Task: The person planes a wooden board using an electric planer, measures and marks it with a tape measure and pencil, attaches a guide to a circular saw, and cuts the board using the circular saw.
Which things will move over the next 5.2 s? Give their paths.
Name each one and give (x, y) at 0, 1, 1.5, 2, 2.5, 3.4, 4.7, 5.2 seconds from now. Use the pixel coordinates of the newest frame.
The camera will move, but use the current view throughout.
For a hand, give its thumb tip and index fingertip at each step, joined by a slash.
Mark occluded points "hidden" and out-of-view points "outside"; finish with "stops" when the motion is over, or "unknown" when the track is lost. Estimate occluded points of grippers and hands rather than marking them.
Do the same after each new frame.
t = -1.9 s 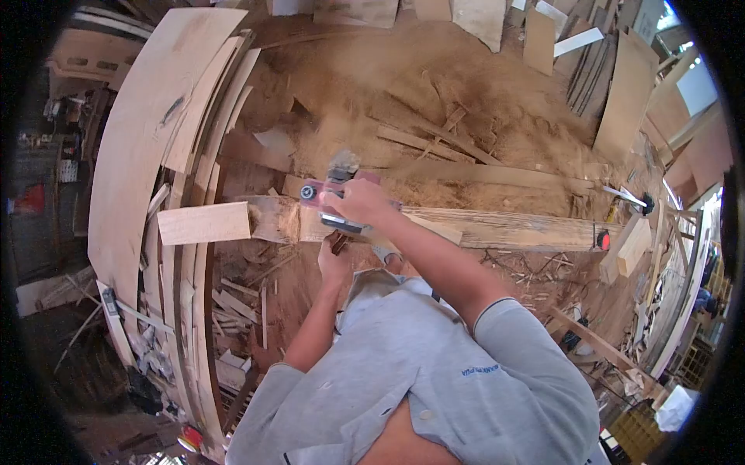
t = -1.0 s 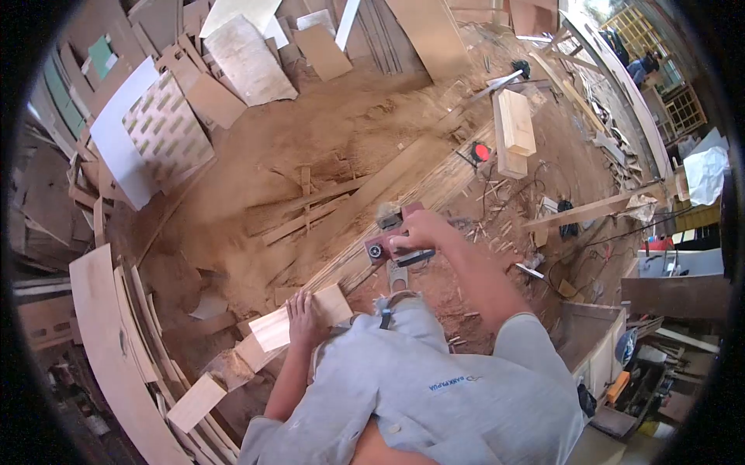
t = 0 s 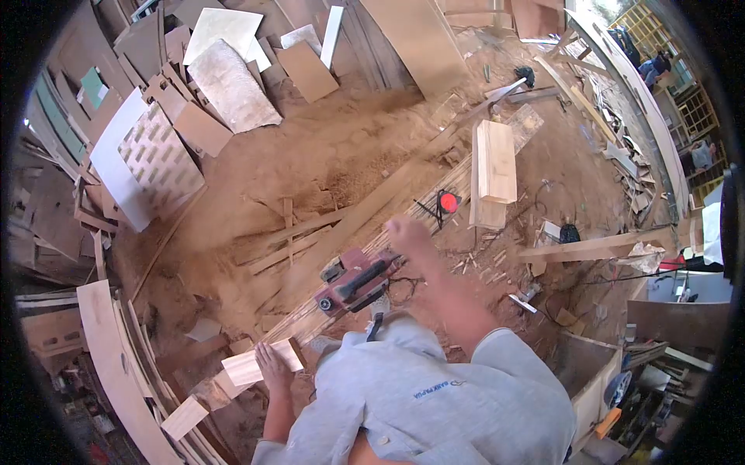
short pale wooden board: (263, 362) (254, 354) (228, 373) (229, 381) stops
red and black tape measure: (448, 202) (441, 203) (355, 263) (253, 344) (248, 375) (286, 392) (285, 386) (285, 386)
dark pencil: (426, 209) hidden hidden (236, 358) (225, 381) (243, 358) (242, 353) (263, 341)
left hand: (281, 361)/(265, 344) (273, 353)/(270, 338) (244, 369)/(248, 364) (250, 368)/(251, 368) (233, 391)/(231, 371) (262, 387)/(271, 389) (256, 380)/(259, 374) (257, 381)/(260, 373)
right hand: (389, 224)/(393, 229) (430, 206)/(450, 198) (357, 258)/(331, 260) (225, 349)/(230, 345) (235, 398)/(217, 373) (240, 371)/(244, 365) (235, 362)/(244, 358) (250, 346)/(263, 342)

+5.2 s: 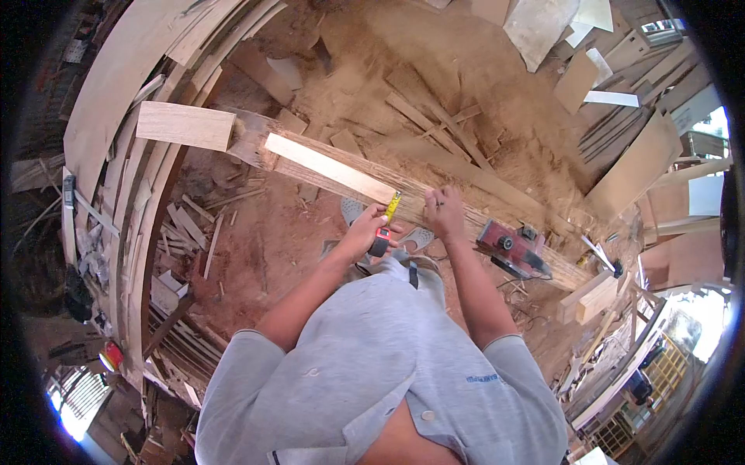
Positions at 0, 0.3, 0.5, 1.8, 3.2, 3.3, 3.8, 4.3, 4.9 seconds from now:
red and black tape measure: (380, 242) (385, 244) (385, 245) (387, 243) (387, 243) (387, 243) (387, 243) (391, 248) (583, 281)
dark pencil: (440, 199) (442, 180) (424, 182) (403, 177) (398, 180) (398, 180) (397, 179) (447, 182) (581, 299)
left hand: (386, 217)/(390, 211) (390, 218)/(393, 212) (390, 219)/(392, 211) (389, 215)/(392, 215) (389, 215)/(392, 215) (390, 215)/(392, 214) (388, 216)/(392, 214) (396, 217)/(401, 220) (515, 249)/(517, 231)
right hand: (433, 190)/(434, 197) (420, 173)/(416, 174) (405, 182)/(405, 178) (398, 194)/(397, 191) (397, 196)/(395, 194) (397, 196)/(395, 194) (395, 196)/(395, 193) (426, 180)/(422, 174) (580, 282)/(589, 280)

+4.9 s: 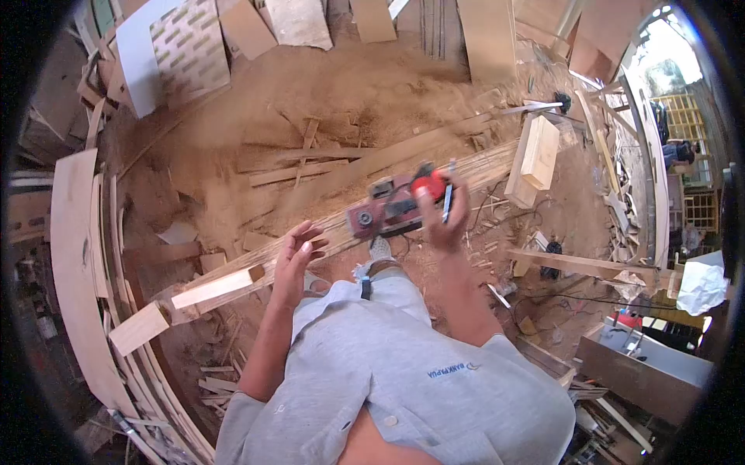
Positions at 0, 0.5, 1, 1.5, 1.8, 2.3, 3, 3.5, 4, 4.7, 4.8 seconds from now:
red and black tape measure: (428, 186) (483, 175) (473, 180) (477, 205) hidden hidden hidden hidden hidden hidden hidden
left hand: (308, 244)/(311, 223) (356, 261)/(350, 256) (370, 334)/(364, 338) (436, 360)/(431, 362) (485, 374)/(480, 375) (497, 385)/(495, 383) (473, 444)/(469, 442) outside outside stops
right hand: (423, 191)/(436, 177) (481, 178)/(487, 161) (479, 177)/(478, 161) (468, 179)/(465, 170) (454, 243)/(447, 234) (431, 430)/(424, 428) outside (435, 464)/outside (415, 461)/(406, 456) outside outside

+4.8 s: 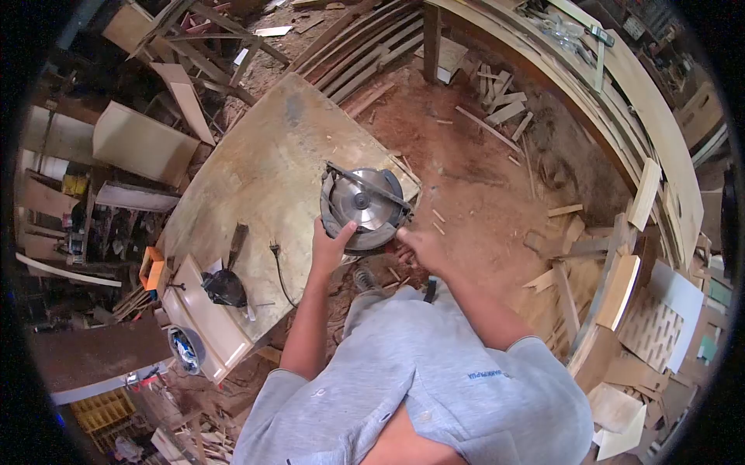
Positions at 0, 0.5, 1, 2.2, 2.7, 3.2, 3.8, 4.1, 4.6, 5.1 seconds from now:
red circular saw: (363, 207) (363, 207) (364, 208) (289, 222) (284, 229) stops
black saw cord with plug: (279, 273) (279, 273) (279, 273) (279, 273) (290, 293) (387, 283) (382, 332) (417, 359) (437, 383) (432, 383)
left hand: (354, 224)/(334, 215) (357, 225)/(327, 205) (356, 225)/(328, 205) (272, 257)/(252, 266) (303, 271)/(285, 282) (400, 343)/(402, 344) (415, 407)/(423, 402) (432, 419)/(438, 411) (451, 442)/(454, 431) (459, 442)/(460, 434)
right hand: (398, 233)/(399, 245) (394, 242)/(406, 237) (397, 237)/(406, 241) (319, 212)/(318, 230) (343, 255)/(347, 251) (358, 254)/(354, 256) (362, 315)/(354, 306) (434, 398)/(423, 394) (456, 434)/(443, 434) (436, 432)/(420, 438)

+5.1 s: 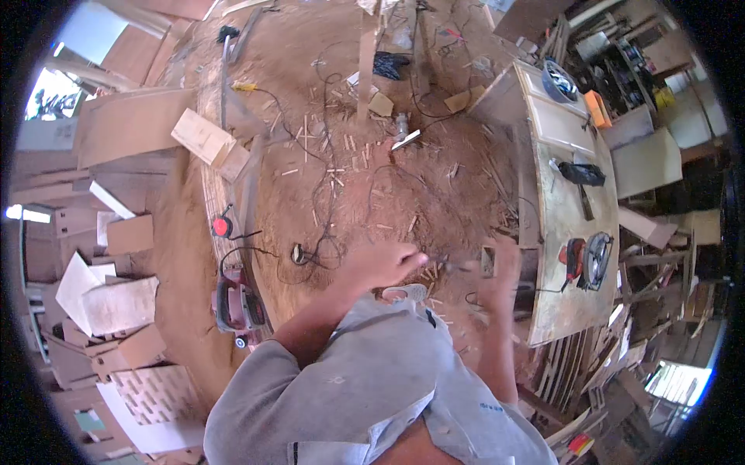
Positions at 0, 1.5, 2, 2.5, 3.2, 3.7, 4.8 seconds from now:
black saw cord with plug: (454, 265) (429, 238) (470, 200) (549, 133) (548, 113) (515, 72) (515, 59)
thick black power cable: hidden (428, 31) (428, 31) (428, 31) (428, 31) outside (488, 22)
left hand: (420, 258)/(410, 259) (436, 291)/(421, 287) (371, 250)/(358, 244) (468, 152)/(463, 148) (415, 52)/(400, 45) (464, 45)/(461, 51) (494, 59)/(496, 65)
right hand: (476, 260)/(490, 243) (438, 223)/(424, 228) (560, 172)/(553, 172) (542, 125)/(535, 128) (538, 119)/(532, 125) (509, 69)/(508, 77) (519, 54)/(505, 56)

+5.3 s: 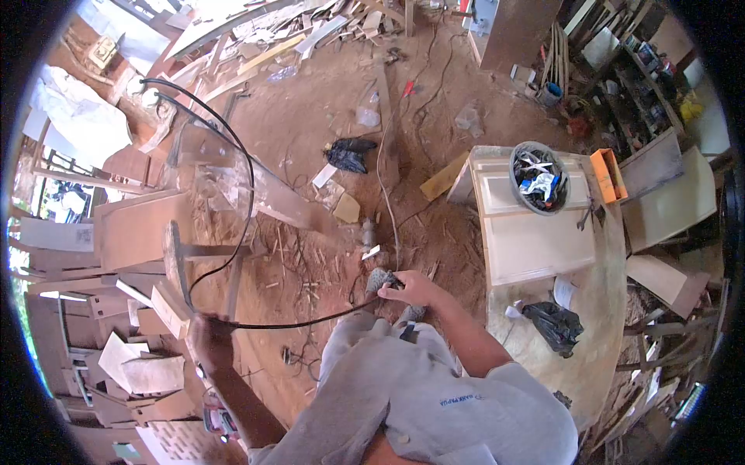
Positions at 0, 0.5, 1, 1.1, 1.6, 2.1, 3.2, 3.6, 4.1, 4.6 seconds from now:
black saw cord with plug: (393, 282) (406, 276) (379, 290) (356, 311) (265, 347) (242, 378) (322, 371) (327, 367) (259, 378) (249, 421)
thick black power cable: (227, 265) (240, 165) (240, 165) (240, 165) hidden hidden hidden hidden hidden hidden
extension socket block: (286, 355) (286, 355) (286, 355) (286, 355) (286, 355) (286, 355) (286, 355) (294, 354) (264, 378) (241, 410)
left hand: (195, 318)/(206, 313) (382, 268)/(390, 267) (342, 318)/(345, 313) (340, 322)/(343, 312) (259, 350)/(263, 342) (237, 378)/(244, 378) (291, 367)/(285, 366) (300, 354)/(294, 359) (263, 385)/(271, 382) (236, 414)/(245, 410)
right hand: (381, 295)/(389, 288) (391, 289)/(394, 281) (383, 297)/(376, 296) (361, 314)/(361, 316) (262, 353)/(272, 348) (238, 381)/(248, 377) (322, 371)/(322, 368) (328, 368)/(328, 366) (262, 378)/(255, 371) (245, 430)/(243, 415)

